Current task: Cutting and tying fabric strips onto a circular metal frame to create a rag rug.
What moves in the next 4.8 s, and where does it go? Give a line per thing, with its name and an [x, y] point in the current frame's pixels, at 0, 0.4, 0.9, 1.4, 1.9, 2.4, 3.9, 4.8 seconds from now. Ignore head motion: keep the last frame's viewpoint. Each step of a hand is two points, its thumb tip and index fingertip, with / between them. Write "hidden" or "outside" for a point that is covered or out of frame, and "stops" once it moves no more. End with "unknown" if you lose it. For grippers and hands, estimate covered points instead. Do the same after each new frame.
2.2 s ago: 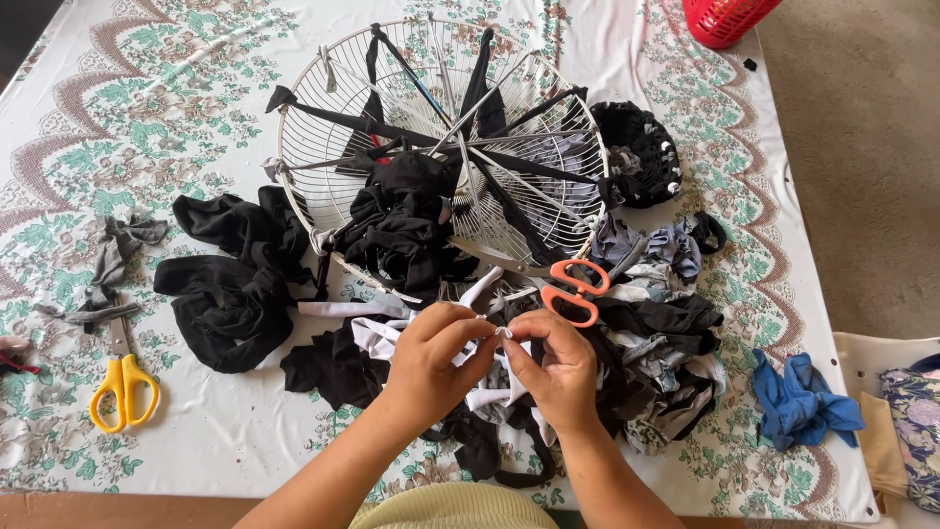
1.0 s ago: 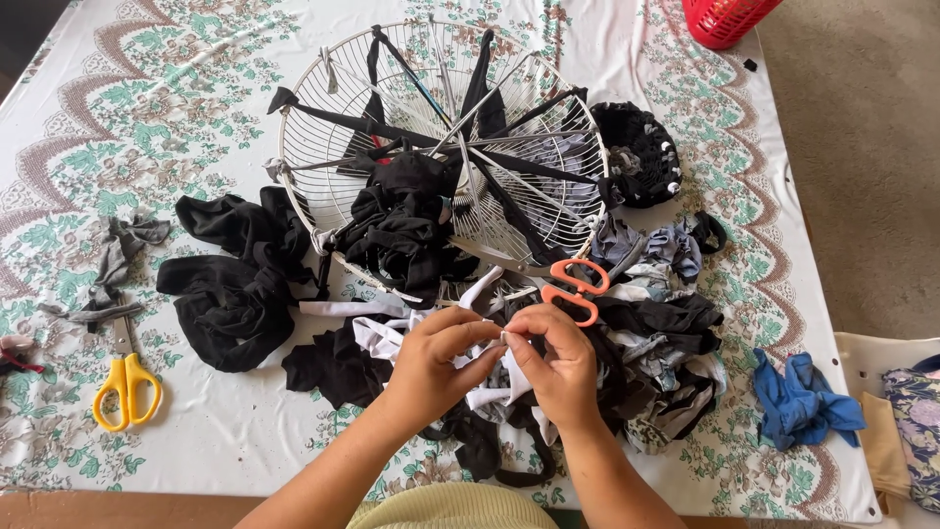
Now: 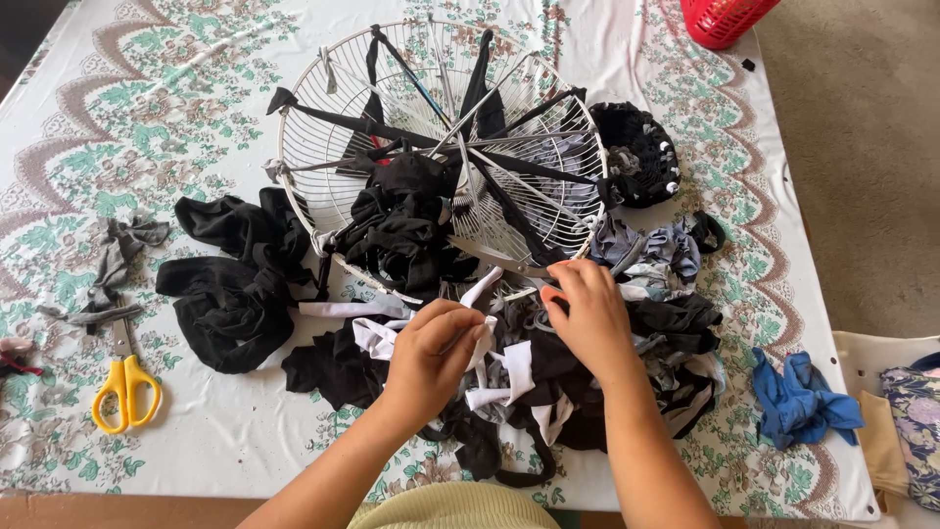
orange-handled scissors: [542, 275] [544, 281] [501, 335] [499, 334] [498, 336] [551, 288] [544, 275] [544, 275]
long white fabric strip: [486, 326] [473, 314] [460, 316] [460, 317] [460, 317] [468, 316] [496, 340] [502, 340]
left hand: [481, 326]/[486, 324] [469, 314]/[469, 312] [450, 309]/[454, 310] [454, 310]/[454, 315] [454, 312]/[454, 319] [465, 319]/[464, 320] [487, 335]/[489, 340] [499, 349]/[495, 343]
right hand: [548, 303]/[549, 270] [559, 312]/[560, 266] [504, 386]/[504, 323] [496, 382]/[499, 324] [490, 385]/[500, 331] [555, 311]/[568, 262] [505, 336]/[499, 339] [512, 335]/[505, 340]

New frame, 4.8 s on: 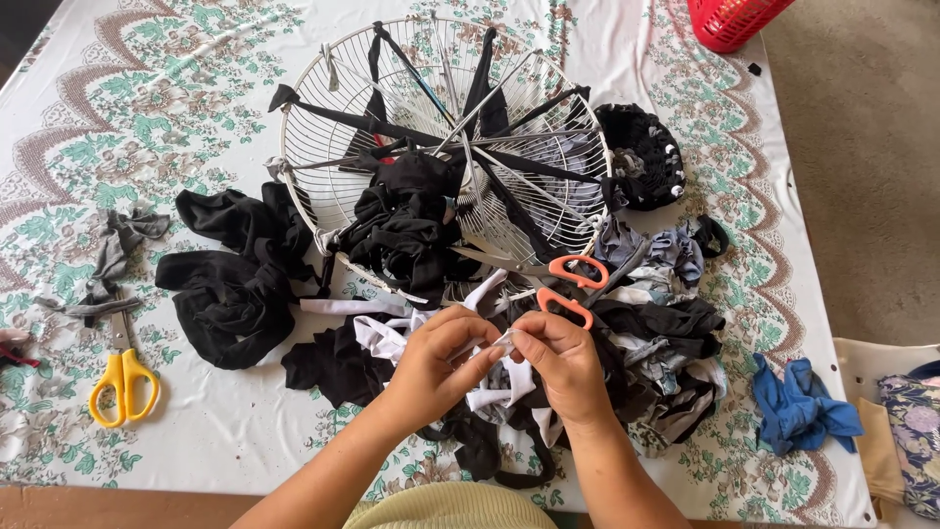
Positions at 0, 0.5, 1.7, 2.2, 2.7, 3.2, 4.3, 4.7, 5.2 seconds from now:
long white fabric strip: [504, 339] [503, 342] [510, 354] [512, 339] [510, 337] [506, 339] [494, 347] [492, 364] [494, 367]
left hand: [501, 349]/[497, 343] [495, 345]/[494, 347] [495, 360]/[496, 348] [490, 349]/[488, 294] [500, 354]/[504, 345] [503, 351]/[502, 339] [486, 354]/[476, 352] [486, 372]/[481, 361] [490, 377]/[493, 374]
right hand: [514, 334]/[507, 339] [512, 338]/[506, 345] [521, 350]/[511, 351] [539, 331]/[533, 337] [518, 339]/[508, 333] [514, 338]/[504, 334] [501, 349]/[499, 339] [492, 376]/[498, 373] [501, 379]/[496, 366]

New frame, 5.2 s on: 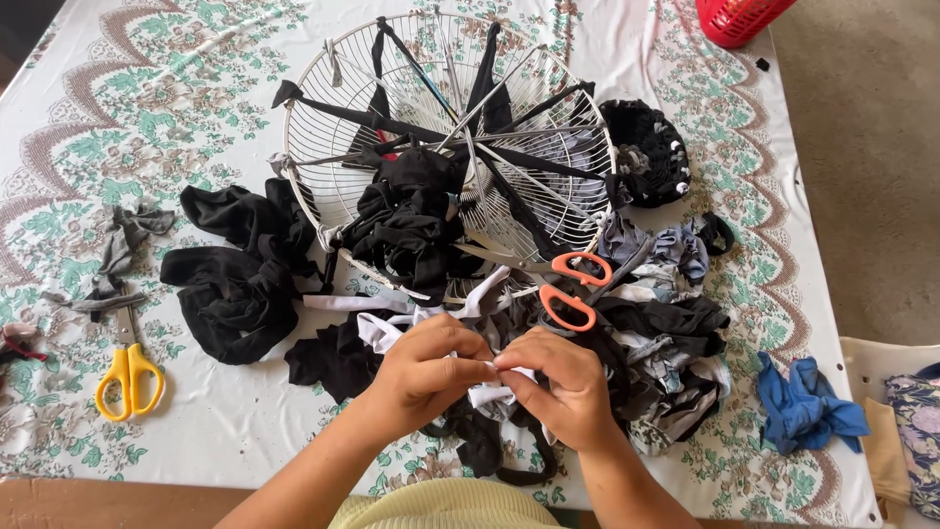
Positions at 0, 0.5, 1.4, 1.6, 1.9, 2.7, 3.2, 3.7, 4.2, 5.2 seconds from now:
long white fabric strip: [495, 367] [494, 383] [501, 382] [508, 373] [500, 350] [509, 346] [499, 340] [515, 349] [519, 352] [512, 309]
left hand: [490, 377]/[494, 374] [479, 394]/[486, 389] [485, 403]/[494, 393] [487, 396]/[492, 388] [490, 367]/[490, 368] [491, 375]/[495, 362] [505, 354]/[495, 335] [511, 370]/[500, 355] [511, 366]/[506, 361] [420, 321]/[409, 341]
right hand: [501, 379]/[496, 366] [509, 385]/[502, 382] [508, 388]/[498, 380] [521, 371]/[514, 363] [509, 366]/[503, 345] [533, 346]/[517, 333] [516, 347]/[513, 348] [522, 354]/[526, 356] [533, 349]/[523, 356] [630, 281]/[618, 287]

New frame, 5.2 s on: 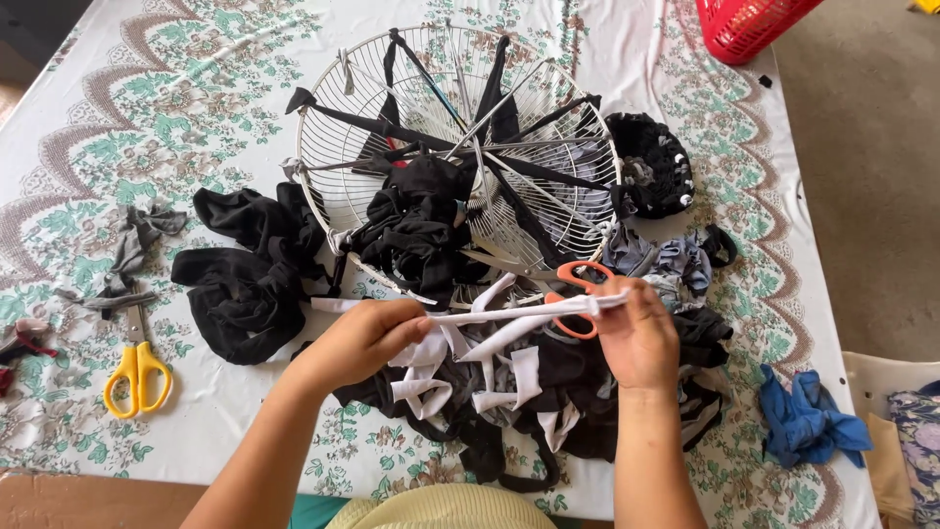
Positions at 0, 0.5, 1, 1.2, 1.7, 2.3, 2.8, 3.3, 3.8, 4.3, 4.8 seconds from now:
long white fabric strip: [517, 312] [523, 294] [497, 289] [495, 275] [504, 302] [441, 331] [528, 338] [518, 335] [519, 335] [515, 338] [508, 338]
left hand: [426, 321]/[415, 342] [378, 295]/[385, 294] [417, 319]/[432, 285] [341, 295]/[354, 268] [432, 315]/[429, 325] [246, 226]/[244, 258] [507, 344]/[510, 296] [516, 334]/[517, 326] [517, 343]/[522, 342] [514, 346]/[507, 341] [510, 351]/[510, 356]
right hand: [635, 287]/[622, 292] [705, 286]/[689, 283] [595, 285]/[581, 290] [644, 293]/[630, 300] [570, 323]/[566, 324] [551, 350]/[557, 350] [545, 321]/[544, 322] [530, 327]/[524, 324] [533, 332]/[524, 328] [525, 340]/[518, 339] [526, 337]/[511, 336]

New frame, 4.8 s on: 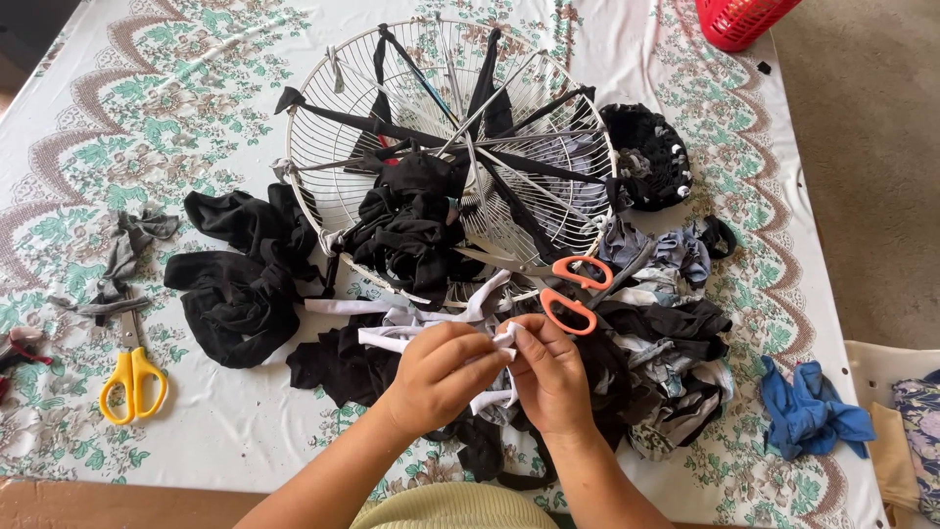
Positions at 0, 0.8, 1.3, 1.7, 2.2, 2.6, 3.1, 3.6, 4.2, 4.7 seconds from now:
long white fabric strip: [505, 338] [506, 340] [505, 340] [508, 336] [504, 336] [502, 339] [498, 346] [498, 356] [502, 341] [497, 349]
left hand: [506, 351]/[506, 356] [500, 346]/[500, 333] [501, 351]/[493, 336] [502, 346]/[504, 345] [498, 348]/[496, 343] [498, 346]/[493, 341] [486, 351]/[487, 342] [485, 373]/[499, 367] [453, 347]/[455, 345] [459, 333]/[461, 334]
right hand: [523, 336]/[509, 335] [515, 340]/[508, 340] [523, 335]/[515, 337] [518, 337]/[507, 335] [508, 336]/[499, 335] [502, 343]/[504, 340] [497, 358]/[503, 355] [506, 368]/[499, 359] [602, 297]/[584, 293] [544, 327]/[554, 309]

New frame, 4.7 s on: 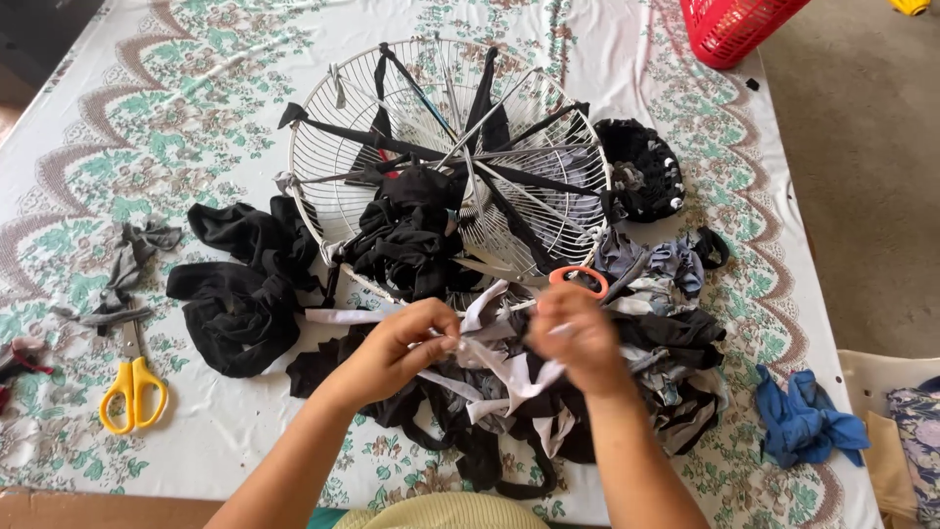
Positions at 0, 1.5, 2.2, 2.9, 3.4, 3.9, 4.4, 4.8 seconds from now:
long white fabric strip: [492, 356] [480, 304] [535, 346] [524, 349] [514, 358] [507, 321] [508, 321] [494, 325]
left hand: [455, 340]/[456, 340] [300, 285]/[317, 272] [533, 360]/[532, 332] [510, 332]/[506, 353] [509, 350]/[500, 352] [410, 292]/[415, 306] [425, 299]/[427, 310] [470, 319]/[480, 314]
right hand: [537, 333]/[547, 316] [670, 277]/[656, 296] [544, 343]/[537, 362] [535, 353]/[534, 366] [514, 361]/[509, 358] [605, 332]/[591, 345] [575, 328]/[581, 347] [498, 339]/[499, 324]

